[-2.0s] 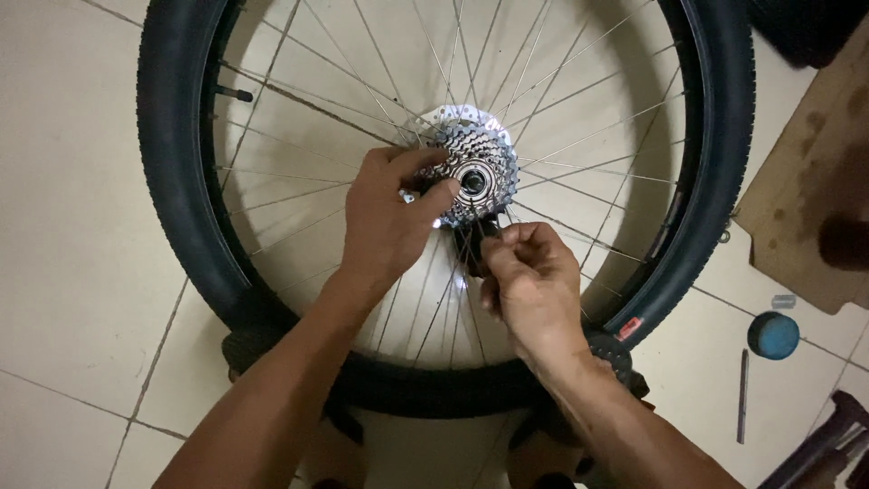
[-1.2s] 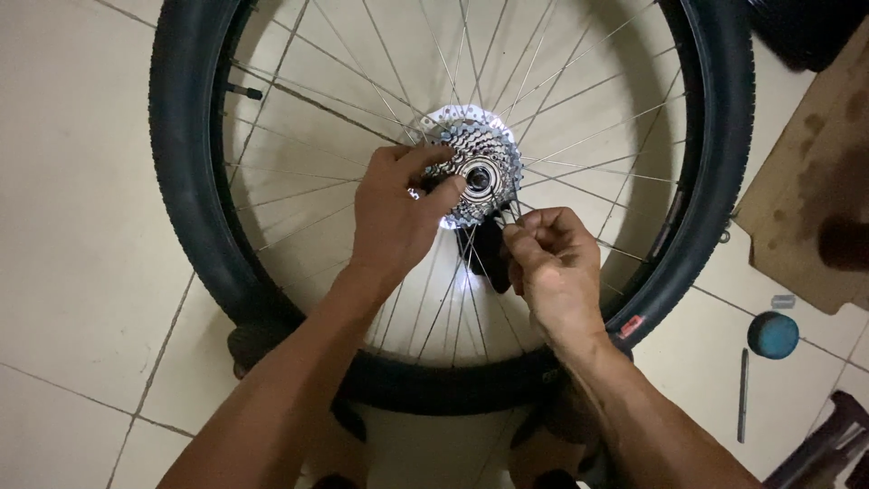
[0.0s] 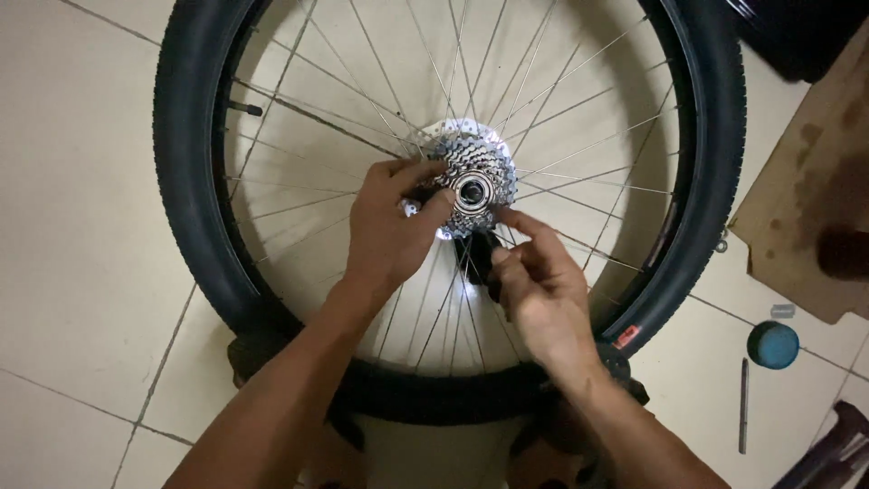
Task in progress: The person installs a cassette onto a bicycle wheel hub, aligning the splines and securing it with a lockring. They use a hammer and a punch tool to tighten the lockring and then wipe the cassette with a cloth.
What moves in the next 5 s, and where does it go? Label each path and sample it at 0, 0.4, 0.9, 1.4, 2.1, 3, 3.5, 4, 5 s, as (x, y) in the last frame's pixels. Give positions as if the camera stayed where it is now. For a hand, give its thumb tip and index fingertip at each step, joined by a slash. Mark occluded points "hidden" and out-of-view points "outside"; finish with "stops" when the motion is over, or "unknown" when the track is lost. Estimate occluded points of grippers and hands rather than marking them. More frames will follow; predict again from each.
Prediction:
thin metal tweezers: (500, 239) (475, 219) hidden hidden hidden hidden hidden hidden (549, 277)
right hand: (500, 252)/(497, 217) (476, 235)/(476, 209) (476, 231)/(469, 217) (479, 226)/(469, 214) (491, 234)/(468, 224) (426, 235)/(423, 248) (454, 241)/(447, 253) (463, 273)/(450, 257) (550, 298)/(556, 273)

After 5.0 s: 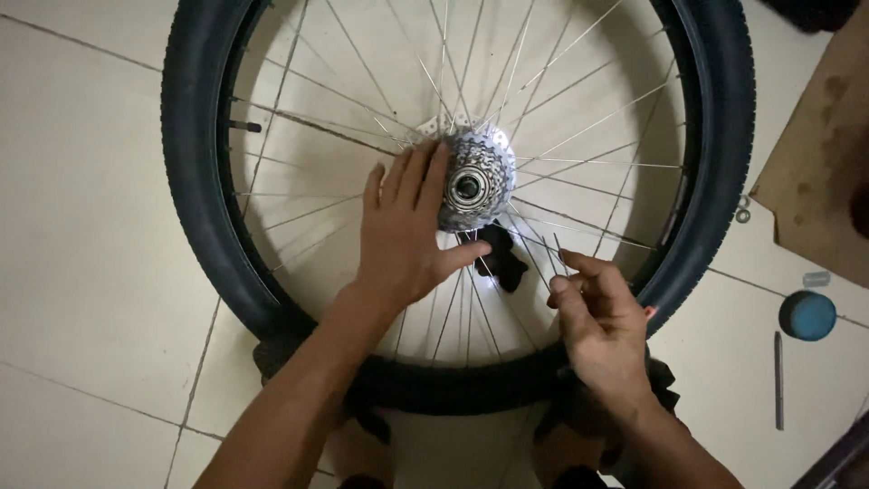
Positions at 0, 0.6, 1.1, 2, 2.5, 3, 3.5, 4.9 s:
thin metal tweezers: (555, 261) (560, 259) (557, 263) hidden hidden hidden hidden (675, 363)
left hand: (495, 255)/(441, 149) (494, 240)/(431, 149) (495, 236)/(440, 142) (490, 218)/(456, 145) (491, 207)/(455, 145) (495, 206)/(454, 150) (497, 205)/(455, 147) (484, 260)/(435, 173)
right hand: (558, 281)/(563, 255) (562, 280)/(564, 259) (560, 281)/(560, 263) (497, 220)/(492, 225) (492, 216)/(489, 223) (494, 214)/(493, 225) (501, 213)/(498, 221) (788, 391)/(804, 393)

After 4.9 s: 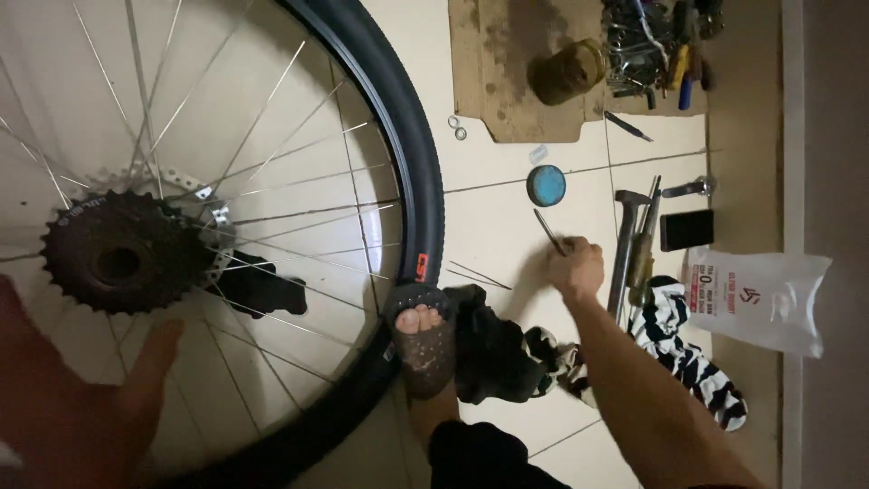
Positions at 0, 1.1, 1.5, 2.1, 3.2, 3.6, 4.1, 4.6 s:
metal punch rod: (550, 234) (409, 406) (297, 396) (107, 379) outside outside outside outside
hammer: (625, 249) (625, 249) (624, 248) (594, 249) (325, 172) (214, 152) outside outside
left hand: (176, 326)/(5, 277) (384, 415)/(382, 385) unknown
right hand: (554, 248)/(566, 242) (431, 371)/(430, 369) (610, 244)/(627, 242) (575, 275)/(578, 263) (378, 185)/(382, 197) (310, 174)/(287, 122) outside outside

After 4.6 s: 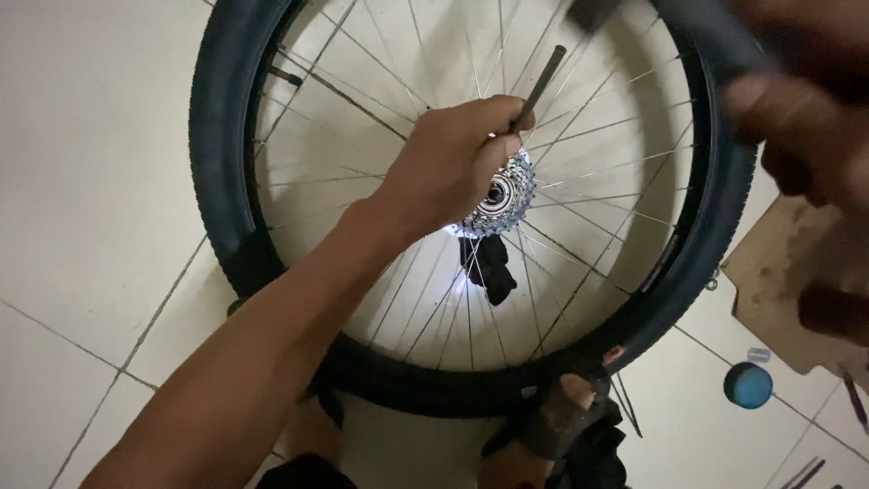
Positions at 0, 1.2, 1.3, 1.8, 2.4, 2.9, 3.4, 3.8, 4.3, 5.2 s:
metal punch rod: (528, 106) (484, 109) (471, 108) (486, 108) (494, 106) (486, 111) (480, 282) (473, 391) (494, 398) (678, 429)
hammer: (713, 38) (600, 11) (602, 12) (610, 16) (623, 30) (662, 28) (710, 396) (662, 479) (662, 429) (662, 429)
left hand: (512, 144)/(518, 150) (474, 144)/(487, 143) (477, 143)/(488, 138) (477, 145)/(489, 149) (488, 143)/(495, 153) (486, 144)/(500, 140) (486, 296)/(482, 275) (482, 397)/(484, 385) (486, 411)/(500, 392) unknown
right hand: (729, 99)/(710, 30) (640, 53)/(657, 46) (634, 28)/(659, 49) (636, 31)/(650, 60) (653, 70)/(639, 55) (686, 48)/(701, 101) (700, 377)/(696, 383) (673, 458)/(666, 456) (666, 435)/(676, 409) (672, 468)/(658, 460)

